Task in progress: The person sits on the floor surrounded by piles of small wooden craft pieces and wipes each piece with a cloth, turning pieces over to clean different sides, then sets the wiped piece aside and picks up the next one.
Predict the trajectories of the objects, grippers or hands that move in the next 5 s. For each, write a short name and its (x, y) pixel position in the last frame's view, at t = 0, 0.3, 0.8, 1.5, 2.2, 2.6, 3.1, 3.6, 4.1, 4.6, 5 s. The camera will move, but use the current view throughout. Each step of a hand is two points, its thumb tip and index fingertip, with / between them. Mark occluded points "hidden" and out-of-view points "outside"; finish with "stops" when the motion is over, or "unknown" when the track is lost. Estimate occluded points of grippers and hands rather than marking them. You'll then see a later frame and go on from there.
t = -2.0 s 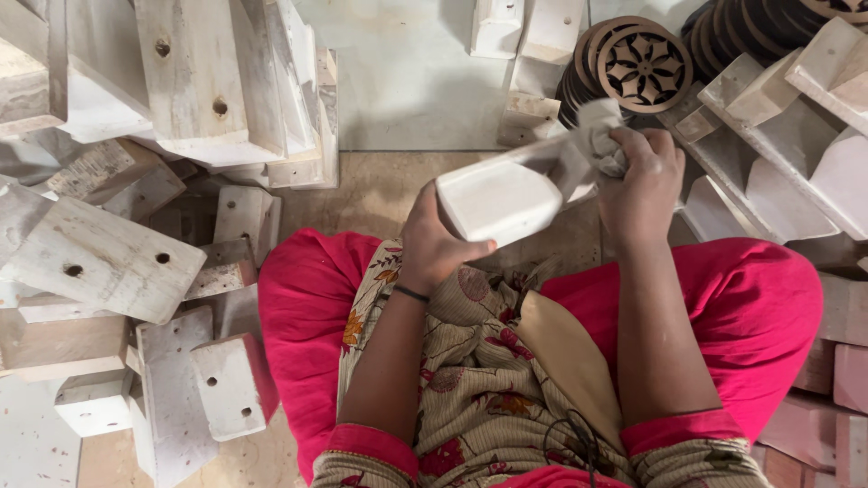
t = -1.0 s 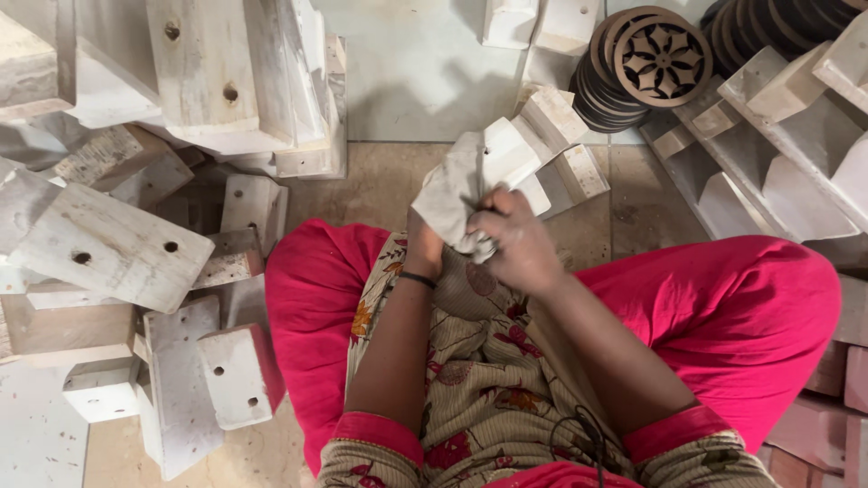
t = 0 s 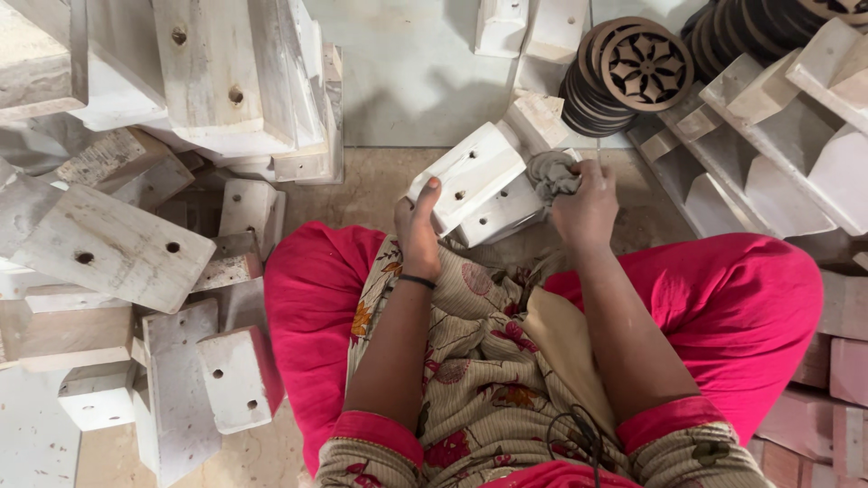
grey wiping cloth: (552, 175) (514, 181) (493, 189) (487, 186) (480, 182) stops
whitewashed wooden bracket: (486, 163) (476, 119) (450, 121) (533, 188) outside outside outside outside outside outside hidden
left hand: (431, 175)/(438, 177) (392, 185)/(412, 167) (367, 198)/(391, 171) (409, 294)/(446, 237) (459, 230)/(451, 210) (443, 227)/(436, 213) (441, 228)/(437, 212) (444, 232)/(438, 215) (449, 236)/(445, 218) (464, 231)/(457, 216) (489, 235)/(479, 219)
right hand: (563, 192)/(571, 167) (516, 190)/(525, 154) (476, 207)/(498, 170) (472, 304)/(518, 207) outside outside outside outside outside outside unknown

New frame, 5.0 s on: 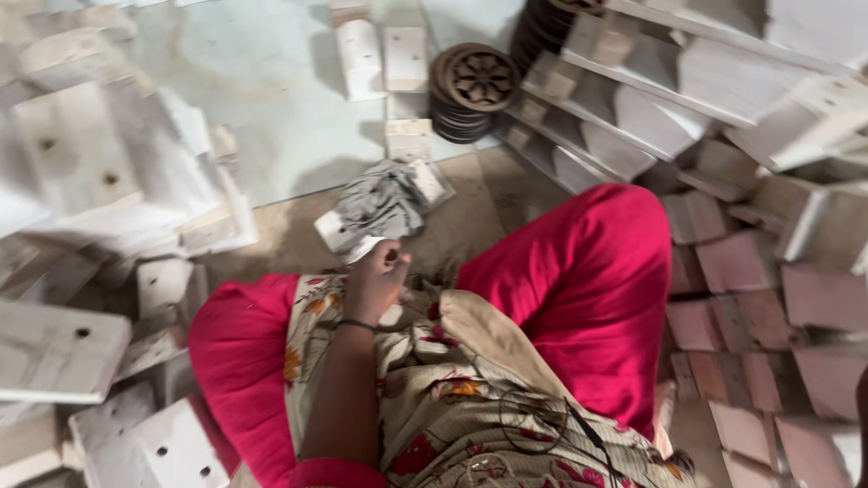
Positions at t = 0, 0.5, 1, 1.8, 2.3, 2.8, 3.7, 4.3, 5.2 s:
grey wiping cloth: (380, 203) (380, 203) (381, 196) (393, 222) (396, 215) (400, 206) (475, 171) (321, 216) (309, 205)
whitewashed wooden bracket with mottled back: (407, 92) (407, 92) (407, 92) (393, 99) (347, 142) (342, 199) (369, 211) (357, 213) (371, 213)
left hand: (410, 254)/(399, 242) (394, 243)/(380, 230) (408, 214)/(397, 198) (421, 143)/(411, 124) (313, 203)/(305, 173) (294, 248)/(292, 225) (300, 228)/(322, 204) (323, 245)/(309, 217) (298, 228)/(309, 201)

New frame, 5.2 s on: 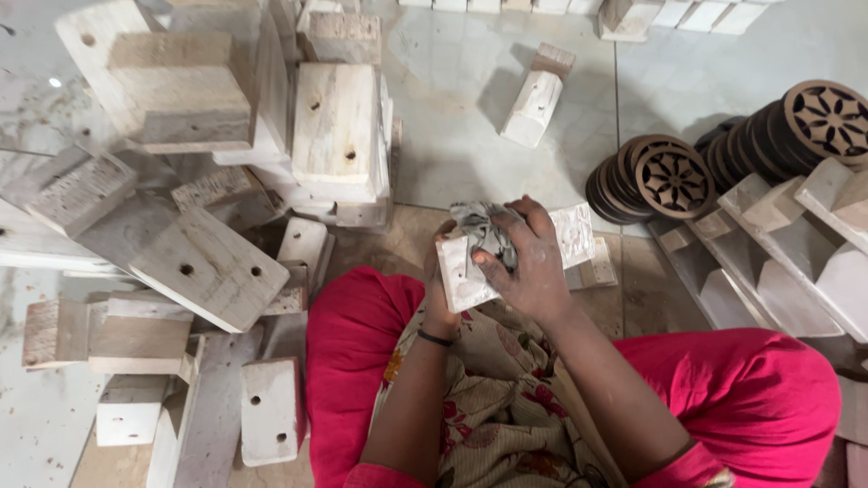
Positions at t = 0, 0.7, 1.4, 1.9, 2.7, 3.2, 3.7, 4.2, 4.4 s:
grey wiping cloth: (481, 230) (602, 217) (589, 228) (609, 265) (551, 246) (557, 256) (573, 245) (610, 230) (550, 259)
whitewashed wooden bracket with mottled back: (515, 255) (519, 256) (509, 247) (554, 233) (558, 249) (559, 255) (537, 262) stops
left hand: (442, 240)/(457, 218) (464, 248)/(459, 209) (439, 245)/(453, 218) (470, 254)/(480, 217) (500, 259)/(502, 226) (491, 260)/(499, 227) (467, 266)/(485, 240) (453, 269)/(477, 244) (452, 269)/(477, 240)
right hand: (484, 248)/(499, 219) (606, 235)/(622, 190) (601, 242)/(597, 217) (612, 245)/(607, 218) (561, 263)/(559, 246) (541, 277)/(560, 246) (561, 261)/(563, 241) (605, 235)/(613, 217) (544, 280)/(535, 264)

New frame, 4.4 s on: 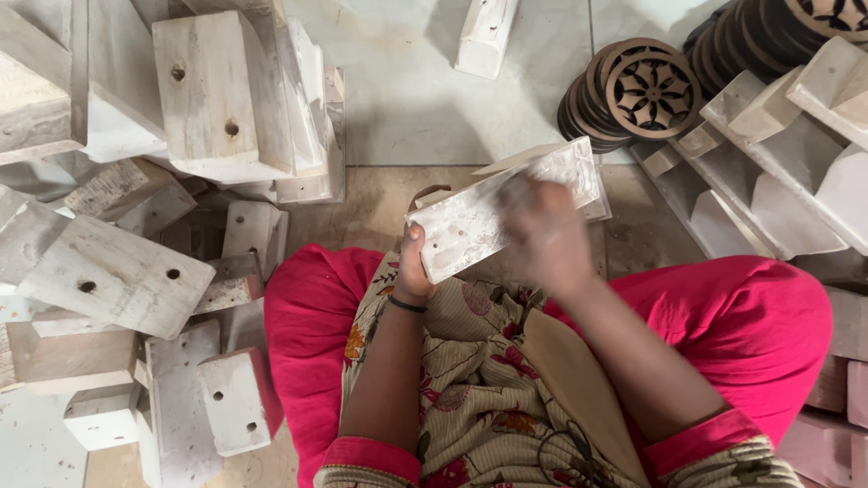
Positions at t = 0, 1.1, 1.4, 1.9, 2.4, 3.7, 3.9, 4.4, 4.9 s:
grey wiping cloth: (522, 201) (582, 142) (456, 223) (565, 160) (572, 154) (528, 195) (571, 166) (567, 165) (448, 223)
left hand: (415, 227)/(444, 189) (419, 234)/(447, 192) (410, 224)/(449, 191) (402, 213)/(442, 189) (399, 210)/(440, 187) (398, 210)/(441, 186) (405, 216)/(446, 190) (411, 225)/(444, 187) (396, 217)/(442, 190)
right hand: (520, 224)/(506, 209) (574, 156)/(569, 143) (469, 239)/(457, 227) (559, 165)/(560, 151) (563, 162)/(564, 152) (522, 232)/(507, 215) (569, 186)/(559, 167) (547, 168)/(547, 166) (460, 248)/(457, 236)

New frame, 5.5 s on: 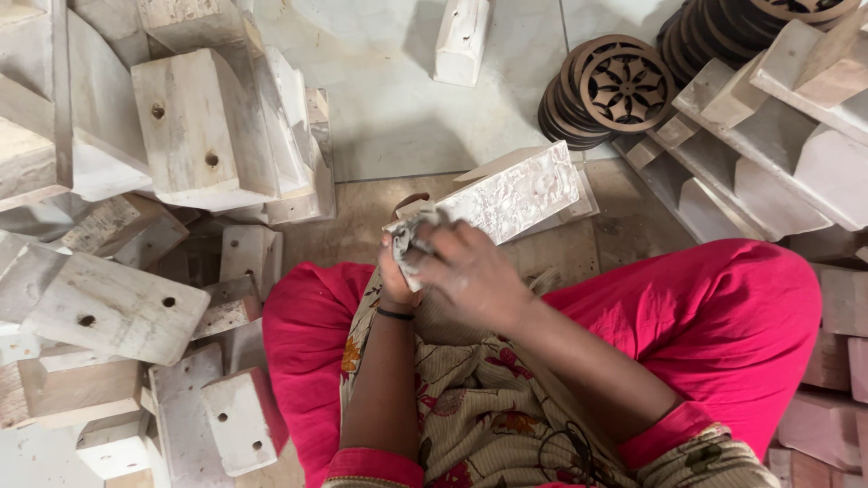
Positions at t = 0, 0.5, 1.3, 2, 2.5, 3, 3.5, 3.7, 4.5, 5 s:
grey wiping cloth: (418, 237) (490, 197) (431, 227) (423, 230) (535, 167) (561, 152) (455, 210) (559, 143) (571, 148) (519, 169)
left hand: (381, 229)/(431, 202) (384, 232)/(423, 196) (405, 247)/(437, 202) (395, 240)/(426, 197) (378, 219)/(420, 192) (382, 220)/(423, 190) (396, 230)/(426, 196) (391, 231)/(426, 193) (400, 236)/(428, 193) (390, 233)/(423, 197)
right hand: (442, 265)/(429, 249) (494, 220)/(480, 198) (441, 260)/(429, 235) (438, 261)/(427, 234) (528, 188)/(530, 152) (567, 159)/(566, 140) (459, 235)/(443, 210) (559, 153)/(560, 131) (573, 140)/(581, 125) (518, 180)/(508, 165)

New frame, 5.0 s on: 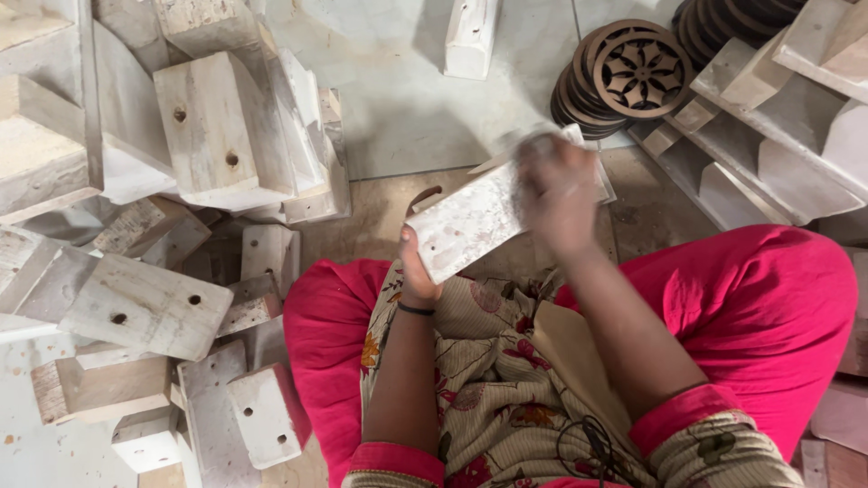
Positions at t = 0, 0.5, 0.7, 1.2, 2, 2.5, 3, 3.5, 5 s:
grey wiping cloth: (533, 160) (424, 239) (482, 190) (421, 242) (447, 220) (462, 213) (547, 168) (559, 155) (571, 147)
whitewashed wooden bracket with mottled back: (495, 203) (489, 196) (485, 197) (483, 189) (489, 199) (499, 210) (501, 211) (497, 207) (497, 203)
left hand: (405, 229)/(436, 192) (380, 223)/(427, 191) (379, 221)/(427, 192) (372, 214)/(436, 196) (387, 223)/(427, 190) (405, 241)/(434, 193) (413, 242)/(439, 193) (409, 233)/(438, 190) (414, 223)/(441, 187)
right hand: (532, 172)/(522, 157) (445, 265)/(426, 253) (483, 209)/(469, 197) (442, 270)/(425, 254) (465, 241)/(444, 228) (467, 234)/(455, 216) (542, 170)/(534, 157) (554, 156)/(545, 144) (567, 159)/(569, 144)

